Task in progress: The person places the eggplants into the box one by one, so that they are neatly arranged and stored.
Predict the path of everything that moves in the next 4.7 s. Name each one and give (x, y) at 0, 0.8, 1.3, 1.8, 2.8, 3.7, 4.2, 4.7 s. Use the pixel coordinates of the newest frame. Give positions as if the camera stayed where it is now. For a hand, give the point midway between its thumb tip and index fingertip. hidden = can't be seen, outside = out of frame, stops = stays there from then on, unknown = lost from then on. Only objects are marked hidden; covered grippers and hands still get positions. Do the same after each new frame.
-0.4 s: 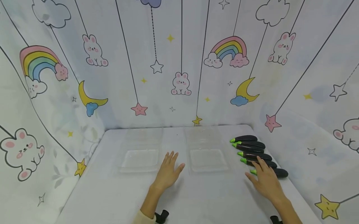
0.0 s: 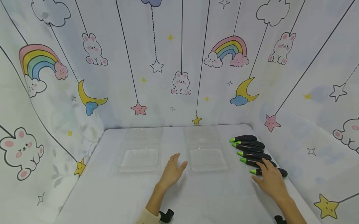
dark eggplant with green stem: (270, 172) (269, 172) (269, 172) (268, 172) (263, 163) (251, 154) (242, 149) (236, 147)
right hand: (257, 171) (266, 172) (268, 172) (268, 174) (263, 165) (250, 154) (242, 150) (235, 147)

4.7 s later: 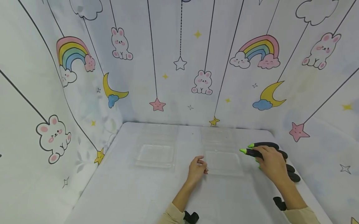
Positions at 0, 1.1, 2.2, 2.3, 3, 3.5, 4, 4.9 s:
dark eggplant with green stem: (259, 154) (238, 147) (225, 149) (225, 149) (222, 151) stops
right hand: (257, 154) (237, 147) (225, 149) (224, 149) (221, 151) (220, 153) (220, 153) (231, 151)

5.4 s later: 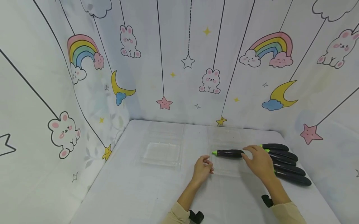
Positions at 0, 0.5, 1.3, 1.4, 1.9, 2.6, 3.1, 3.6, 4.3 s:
dark eggplant with green stem: (291, 177) (291, 177) (291, 177) (291, 177) (291, 177) (288, 174) (288, 175) (288, 175) (287, 170)
right hand: (245, 153) (252, 155) (268, 160) (270, 162) (278, 169) (288, 174) (290, 176) (289, 177) (287, 171)

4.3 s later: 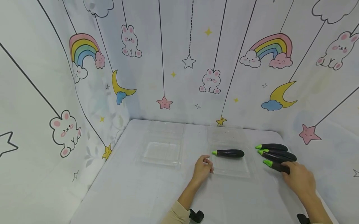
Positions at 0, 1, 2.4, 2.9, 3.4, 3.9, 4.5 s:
dark eggplant with green stem: (286, 169) (281, 164) (266, 160) (261, 159) (254, 157) (249, 157) (242, 157)
right hand: (286, 171) (279, 164) (265, 160) (260, 159) (252, 158) (247, 157) (240, 156)

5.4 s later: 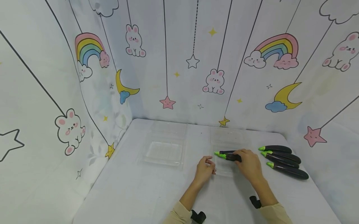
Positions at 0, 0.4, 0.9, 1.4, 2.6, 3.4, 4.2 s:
right hand: (237, 158) (235, 159) (232, 161) (233, 161) (236, 160) (262, 157) (285, 168)

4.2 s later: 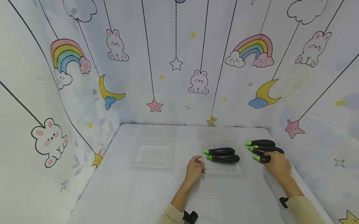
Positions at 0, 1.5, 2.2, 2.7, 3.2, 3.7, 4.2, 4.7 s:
dark eggplant with green stem: (271, 161) (272, 161) (272, 160) (272, 158) (271, 155) (267, 154) (258, 153) (247, 155)
right hand: (269, 160) (274, 163) (273, 162) (273, 159) (271, 156) (267, 154) (258, 153) (247, 156)

